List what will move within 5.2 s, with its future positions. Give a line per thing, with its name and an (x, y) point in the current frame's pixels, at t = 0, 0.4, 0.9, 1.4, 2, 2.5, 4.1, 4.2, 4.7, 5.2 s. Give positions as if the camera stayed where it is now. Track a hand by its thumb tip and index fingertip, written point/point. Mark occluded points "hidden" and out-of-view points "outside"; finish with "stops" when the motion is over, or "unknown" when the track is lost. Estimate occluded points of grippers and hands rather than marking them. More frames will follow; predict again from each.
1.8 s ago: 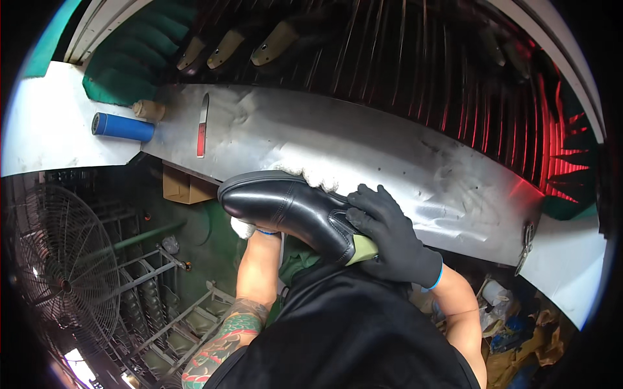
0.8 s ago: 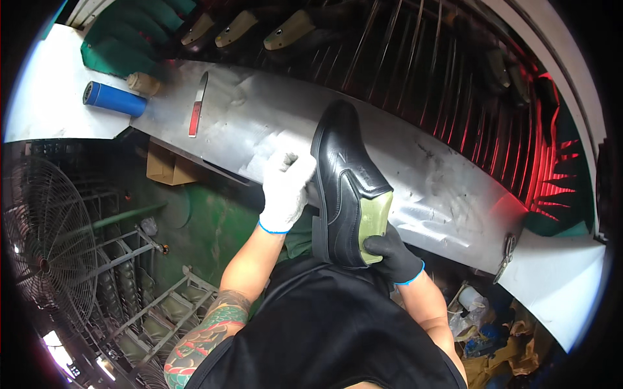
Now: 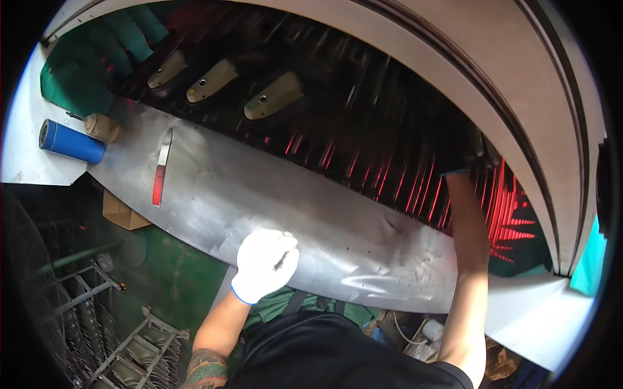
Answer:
black leather shoe on green last: (292, 92) (292, 92) (306, 91) (273, 221) (279, 276) (335, 303) (292, 296) (291, 291) (322, 302) (328, 294)
black rubber sole: hidden hidden (392, 204) (339, 201) (350, 240) (330, 226) (301, 250) (307, 251) (279, 246) (303, 259)
left hand: (292, 250)/(294, 243) (293, 249)/(292, 241) (273, 118)/(281, 78) (248, 264)/(284, 209) (266, 312)/(228, 276) (271, 306)/(253, 279) (275, 332)/(255, 272) (278, 323)/(250, 273) (259, 315)/(253, 298) (298, 305)/(297, 261)
right hand: (418, 155)/(428, 120) (370, 51)/(374, 33) (378, 256)/(382, 222) (375, 156)/(384, 140) (353, 277)/(362, 188) (352, 314)/(377, 237) (306, 290)/(308, 228) (305, 302)/(307, 237) (364, 248)/(324, 227) (316, 292)/(306, 251)

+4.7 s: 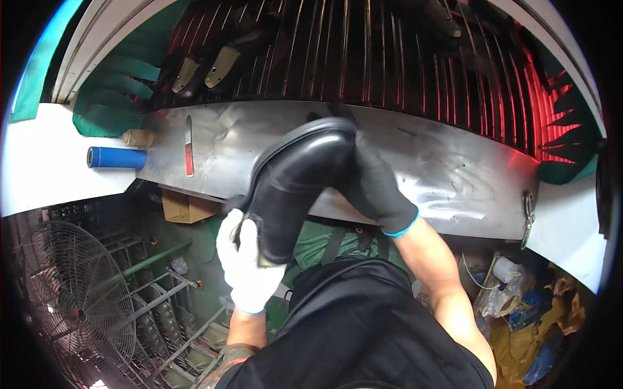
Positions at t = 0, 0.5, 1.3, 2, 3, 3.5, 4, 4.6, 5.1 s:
black leather shoe on green last: (292, 190) (331, 198) (319, 196) (314, 178) (326, 136) (330, 134) (297, 208) (281, 257) (329, 177)
black rubber sole: (268, 159) (309, 177) (292, 198) (283, 167) (291, 148) (286, 146) (236, 209) (236, 254) (294, 182)
left hand: (279, 245)/(256, 215) (311, 226)/(300, 178) (247, 132)/(232, 115) (291, 230)/(231, 186) (265, 95)/(262, 57) (240, 97)/(257, 62) (266, 289)/(219, 146) (215, 299)/(219, 236) (294, 233)/(244, 181)
right hand: (345, 138)/(308, 134) (329, 211)/(319, 174) (307, 197)/(328, 139) (361, 135)/(358, 110) (323, 145)/(325, 97) (316, 143)/(325, 98) (308, 248)/(282, 177) (292, 265)/(257, 220) (365, 212)/(342, 163)

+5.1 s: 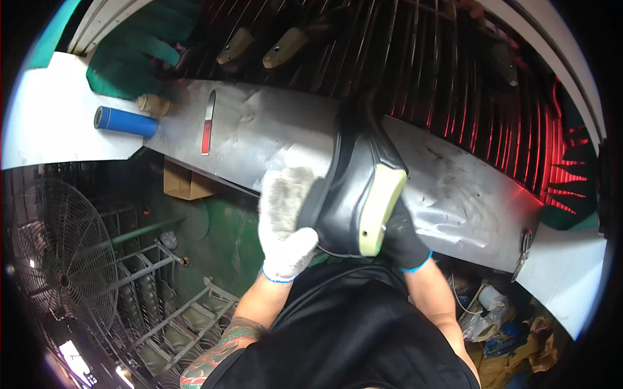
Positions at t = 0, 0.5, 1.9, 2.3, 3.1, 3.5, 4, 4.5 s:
black leather shoe on green last: (362, 185) (355, 186) (303, 187) (307, 187) (354, 208) (361, 203) (422, 101) (445, 69)
black rubber sole: (326, 183) (327, 197) (327, 194) (334, 192) (313, 142) (307, 157) (401, 111) hidden
left hand: (318, 236)/(274, 173) (333, 171)/(330, 180) (304, 254)/(268, 211) (314, 255)/(277, 209) (315, 224)/(348, 120) (343, 224)/(339, 121) (326, 176)/(318, 145) (327, 179)/(329, 163)
right hand: (394, 226)/(370, 171) (368, 232)/(350, 193) (335, 186)/(330, 190) (332, 187)/(325, 188) (382, 272)/(402, 191) (395, 269)/(408, 184) (455, 145)/(448, 122) (423, 19)/(424, 15)

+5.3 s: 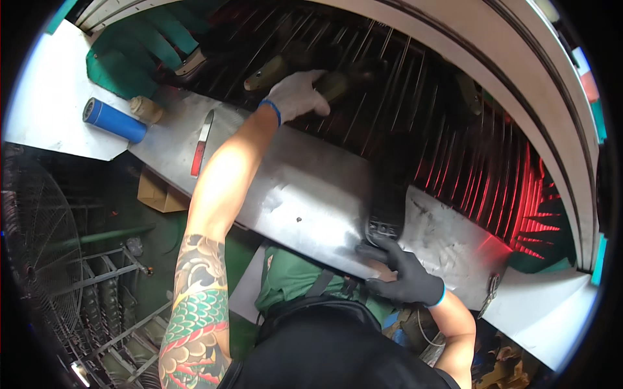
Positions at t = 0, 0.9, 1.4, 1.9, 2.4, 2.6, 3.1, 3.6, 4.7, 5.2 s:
black leather shoe on green last: (346, 83) (296, 234) (365, 251) (365, 249) (358, 247) (353, 253) (338, 242) (341, 230) (348, 262) (315, 262)
black rubber sole: (389, 194) (356, 194) (358, 186) (358, 186) (353, 187) (353, 186) (337, 217) (355, 181) (317, 211) (277, 169)
left hand: (321, 104)/(324, 79) (297, 281)/(252, 228) (316, 272)/(294, 232) (314, 273)/(293, 232) (314, 279)/(286, 234) (312, 291)/(278, 238) (311, 302)/(299, 240) (303, 273)/(266, 222) (332, 247)/(314, 185) (293, 246)/(235, 178)
right hand: (375, 274)/(370, 246) (373, 204)/(385, 148) (365, 270)/(387, 184) (365, 267)/(390, 185) (359, 272)/(372, 171) (362, 281)/(361, 167) (333, 248)/(341, 168) (324, 262)/(358, 177) (319, 277)/(340, 214) (335, 279)/(337, 235)

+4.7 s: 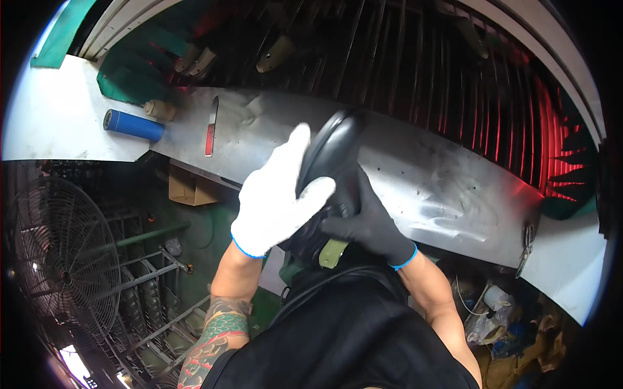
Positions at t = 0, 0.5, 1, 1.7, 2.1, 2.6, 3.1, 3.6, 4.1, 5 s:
black leather shoe on green last: (333, 190) (302, 175) (370, 163) (348, 134) (353, 135) (340, 166) (307, 232) (320, 163) (349, 182) (311, 205)
black rubber sole: (311, 156) (259, 115) (341, 159) (315, 140) (318, 133) (289, 156) (276, 236) (287, 145) (323, 178) (310, 167)
left hand: (329, 188)/(299, 127) (275, 177)/(214, 119) (325, 203)/(307, 155) (282, 98)/(286, 55) (291, 87)/(294, 52) (310, 213)/(300, 81) (258, 287)/(260, 219) (268, 200)/(261, 138) (316, 187)/(314, 181) (304, 168)/(335, 162)
right hand: (324, 225)/(342, 162) (340, 226)/(337, 179) (400, 124)/(404, 100) (338, 142)/(345, 94) (343, 139)/(351, 94) (327, 216)/(346, 135) (323, 247)/(306, 208) (333, 193)/(327, 136) (351, 223)/(341, 193) (347, 265)/(352, 200)

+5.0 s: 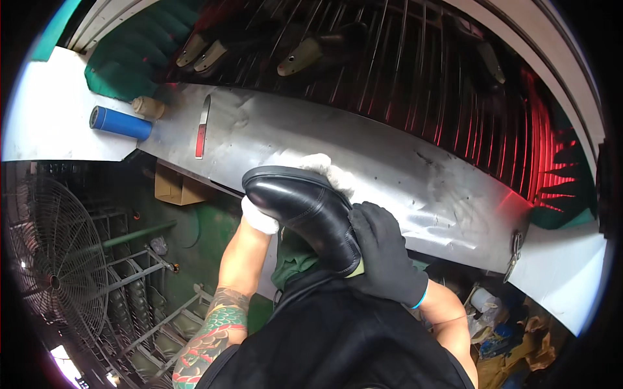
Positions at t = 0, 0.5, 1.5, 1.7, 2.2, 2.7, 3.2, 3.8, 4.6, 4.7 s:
black leather shoe on green last: (311, 216) (344, 205) (326, 214) (333, 212) (331, 200) (331, 199) (310, 189) (310, 188) (343, 201) (345, 207)
black rubber sole: (311, 177) (294, 155) (350, 216) (359, 217) (355, 197) (356, 202) (336, 196) (335, 194) hidden hidden
left hand: (307, 179)/(339, 174) (323, 218)/(333, 137) (310, 243)/(315, 202) (324, 242)/(326, 196) (314, 197)/(313, 177) (313, 203)/(315, 177) (329, 253)/(269, 191) (317, 249)/(268, 199) (303, 212)/(337, 114) (309, 225)/(343, 158)
right hand: (344, 274)/(353, 212) (378, 271)/(378, 195) (354, 186)/(353, 208) (355, 183)/(358, 199) (349, 199)/(355, 199) (355, 185)/(346, 189) (331, 196)/(336, 195) (352, 169)/(345, 188) (369, 263)/(376, 196) (373, 265)/(376, 199)

